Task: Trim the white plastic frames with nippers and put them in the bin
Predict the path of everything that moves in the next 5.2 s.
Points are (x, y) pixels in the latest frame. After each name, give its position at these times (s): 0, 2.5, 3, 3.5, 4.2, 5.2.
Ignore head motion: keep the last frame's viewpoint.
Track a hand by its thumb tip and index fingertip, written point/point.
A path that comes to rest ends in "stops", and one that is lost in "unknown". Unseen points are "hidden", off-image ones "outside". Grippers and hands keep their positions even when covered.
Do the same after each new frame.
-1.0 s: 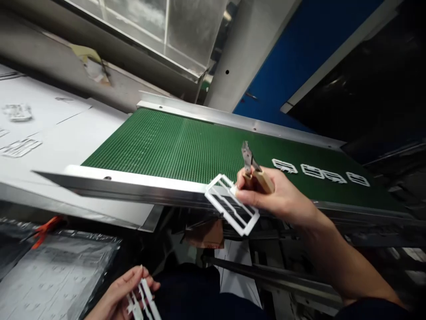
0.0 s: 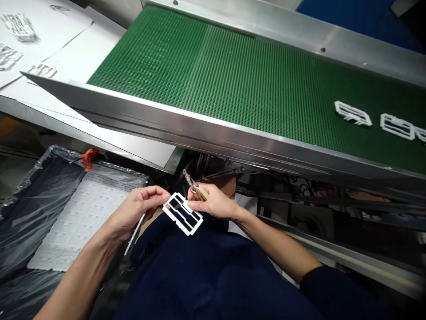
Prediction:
wooden-handled nippers: (195, 187) hidden hidden (195, 196) (196, 201) (201, 183)
white plastic frame: (134, 234) hidden hidden hidden (150, 260) (154, 243)
white plastic frame: (182, 213) (172, 211) (164, 212) (151, 214) (166, 232) (170, 213)
left hand: (171, 196)/(168, 202) (169, 195)/(183, 196) unknown

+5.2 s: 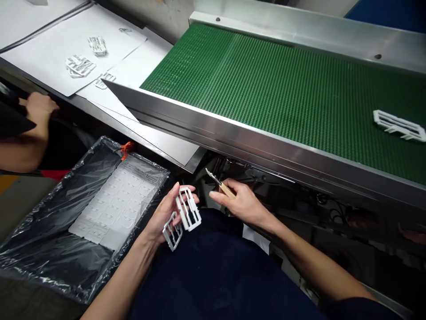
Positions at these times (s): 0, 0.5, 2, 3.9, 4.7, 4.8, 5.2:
wooden-handled nippers: (221, 185) (214, 189) (187, 195) (328, 219) (265, 209) (262, 210) (244, 210)
white plastic frame: (172, 232) (175, 227) (180, 201) hidden hidden hidden hidden
white plastic frame: (188, 208) (201, 198) (183, 189) hidden hidden hidden hidden
white plastic frame: (399, 125) (399, 125) (399, 125) (287, 215) (238, 210) (237, 213) (224, 218)
left hand: (180, 185)/(195, 189) (176, 186)/(186, 193) (182, 175)/(188, 175) (273, 144)/(291, 185) (242, 190)/(240, 183) (242, 190)/(241, 186) (235, 201)/(225, 202)
right hand: (211, 196)/(219, 199) (211, 187)/(205, 202) (183, 203)/(186, 199) (347, 266)/(330, 205) (249, 209)/(253, 212) (248, 212)/(251, 214) (231, 216)/(234, 216)

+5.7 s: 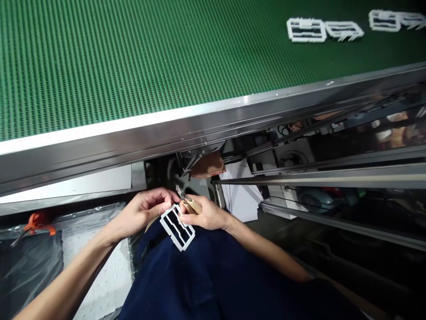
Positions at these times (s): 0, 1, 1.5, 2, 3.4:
wooden-handled nippers: (188, 202) (202, 206) (204, 200) (221, 188) (225, 178)
white plastic frame: (178, 227) (184, 233) (187, 232) (188, 230) (182, 214)
left hand: (173, 202)/(174, 209) (174, 208)/(172, 215) (180, 208)/(177, 214) (192, 206)/(193, 207) (182, 188)/(201, 189)
right hand: (181, 220)/(186, 215) (216, 205)/(216, 201) (220, 198)/(224, 196) (223, 194)/(237, 195) (219, 183)/(225, 191)

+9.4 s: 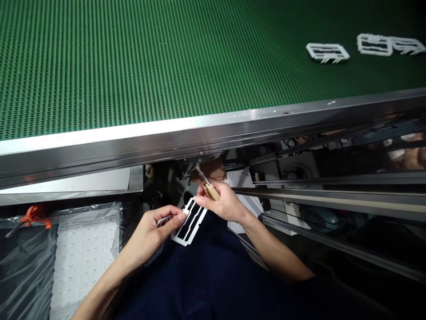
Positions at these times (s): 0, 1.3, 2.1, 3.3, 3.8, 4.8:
wooden-handled nippers: (208, 185) (214, 195) (197, 211) (207, 228) (217, 213) (192, 205)
white plastic frame: (164, 220) hidden (140, 234) hidden hidden (161, 253)
white plastic frame: (189, 220) (185, 217) (177, 231) (190, 243) (189, 238) (173, 232)
left hand: (188, 214)/(186, 222) (165, 228)/(166, 234) (161, 227)/(163, 233) (190, 227)/(190, 233) (190, 218)/(188, 222) (181, 207)/(193, 224)
right hand: (198, 200)/(202, 197) (200, 203)/(205, 202) (188, 223)/(190, 222) (231, 225)/(222, 215) (229, 215)/(235, 216) (199, 213)/(200, 209)

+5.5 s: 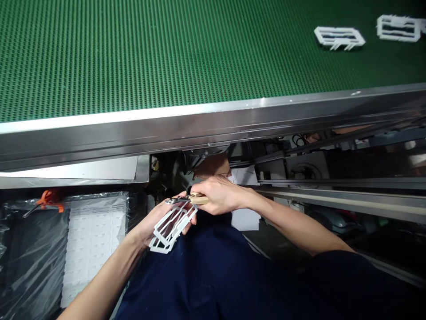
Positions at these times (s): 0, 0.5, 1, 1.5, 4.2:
wooden-handled nippers: (192, 199) (209, 193) (210, 201) (215, 189) (304, 203)
white plastic frame: (339, 37) (339, 37) (339, 37) (339, 37) (254, 176)
left hand: (185, 198)/(194, 215) (176, 194)/(193, 197) (176, 197)/(191, 207) (173, 194)/(191, 195) unknown
right hand: (198, 204)/(202, 202) (212, 197)/(211, 193) (213, 203)/(215, 200) (208, 194)/(216, 200) (286, 203)/(286, 179)

